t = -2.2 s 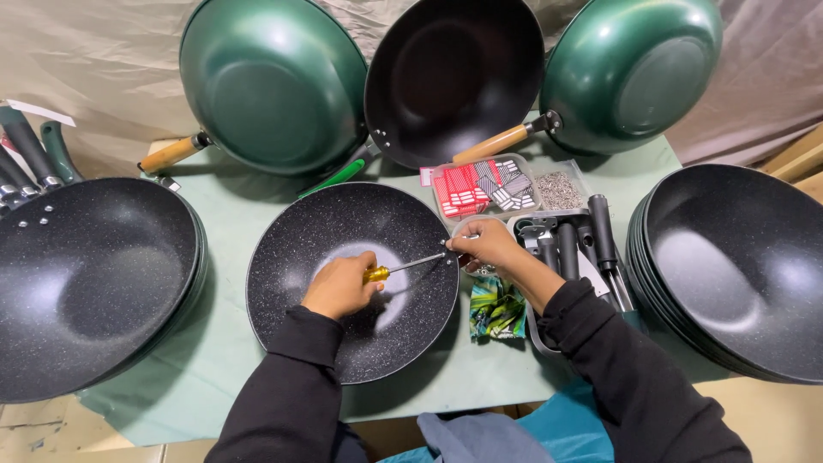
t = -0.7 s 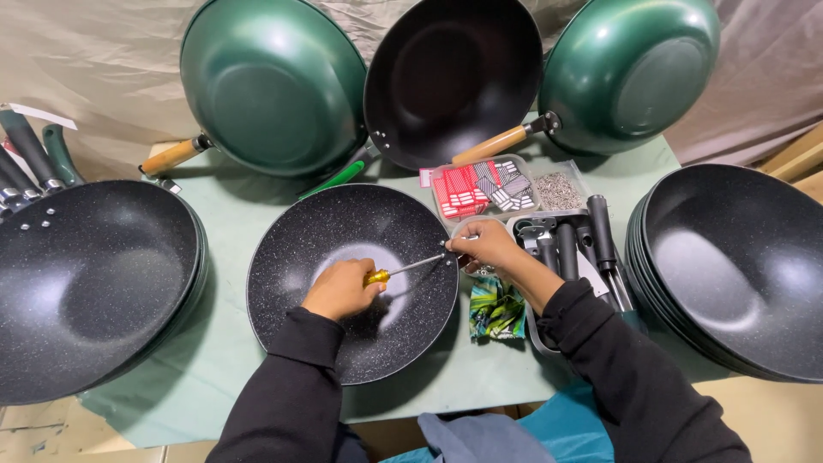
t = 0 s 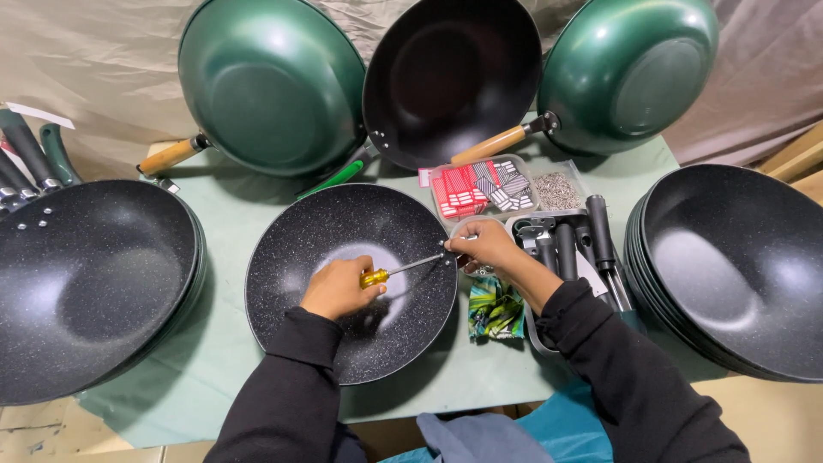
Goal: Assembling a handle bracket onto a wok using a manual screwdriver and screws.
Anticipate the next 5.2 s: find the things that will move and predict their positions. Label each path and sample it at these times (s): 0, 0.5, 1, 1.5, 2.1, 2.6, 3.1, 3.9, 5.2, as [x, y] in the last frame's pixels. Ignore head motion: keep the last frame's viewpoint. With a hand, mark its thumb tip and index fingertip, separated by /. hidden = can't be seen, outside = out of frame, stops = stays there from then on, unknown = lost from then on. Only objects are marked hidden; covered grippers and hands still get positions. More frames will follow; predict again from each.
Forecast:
right hand: [448, 244]/[455, 243] [449, 245]/[454, 245] [448, 245]/[454, 245] [448, 245]/[455, 245] [449, 245]/[455, 244] [448, 245]/[454, 244] [447, 245]/[455, 244] [470, 236]/[479, 227] [455, 255]/[467, 223]

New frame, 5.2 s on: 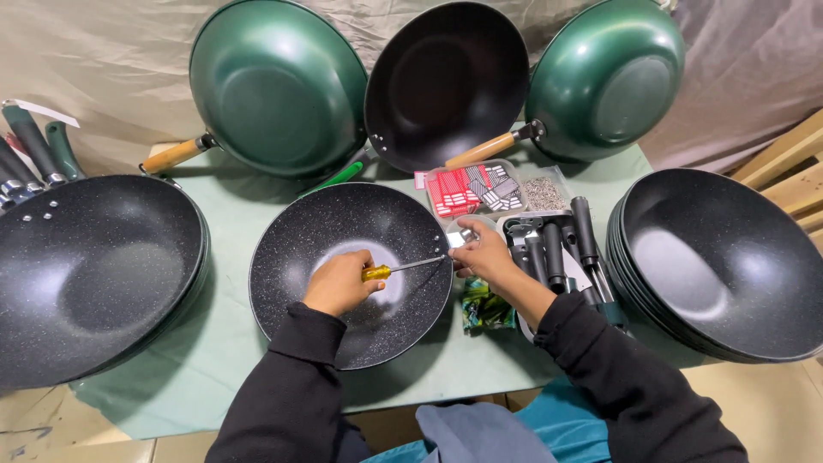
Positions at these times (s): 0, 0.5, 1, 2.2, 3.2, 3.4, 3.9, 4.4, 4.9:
right hand: [452, 251]/[461, 221] [452, 250]/[460, 219] [453, 251]/[451, 232] stops

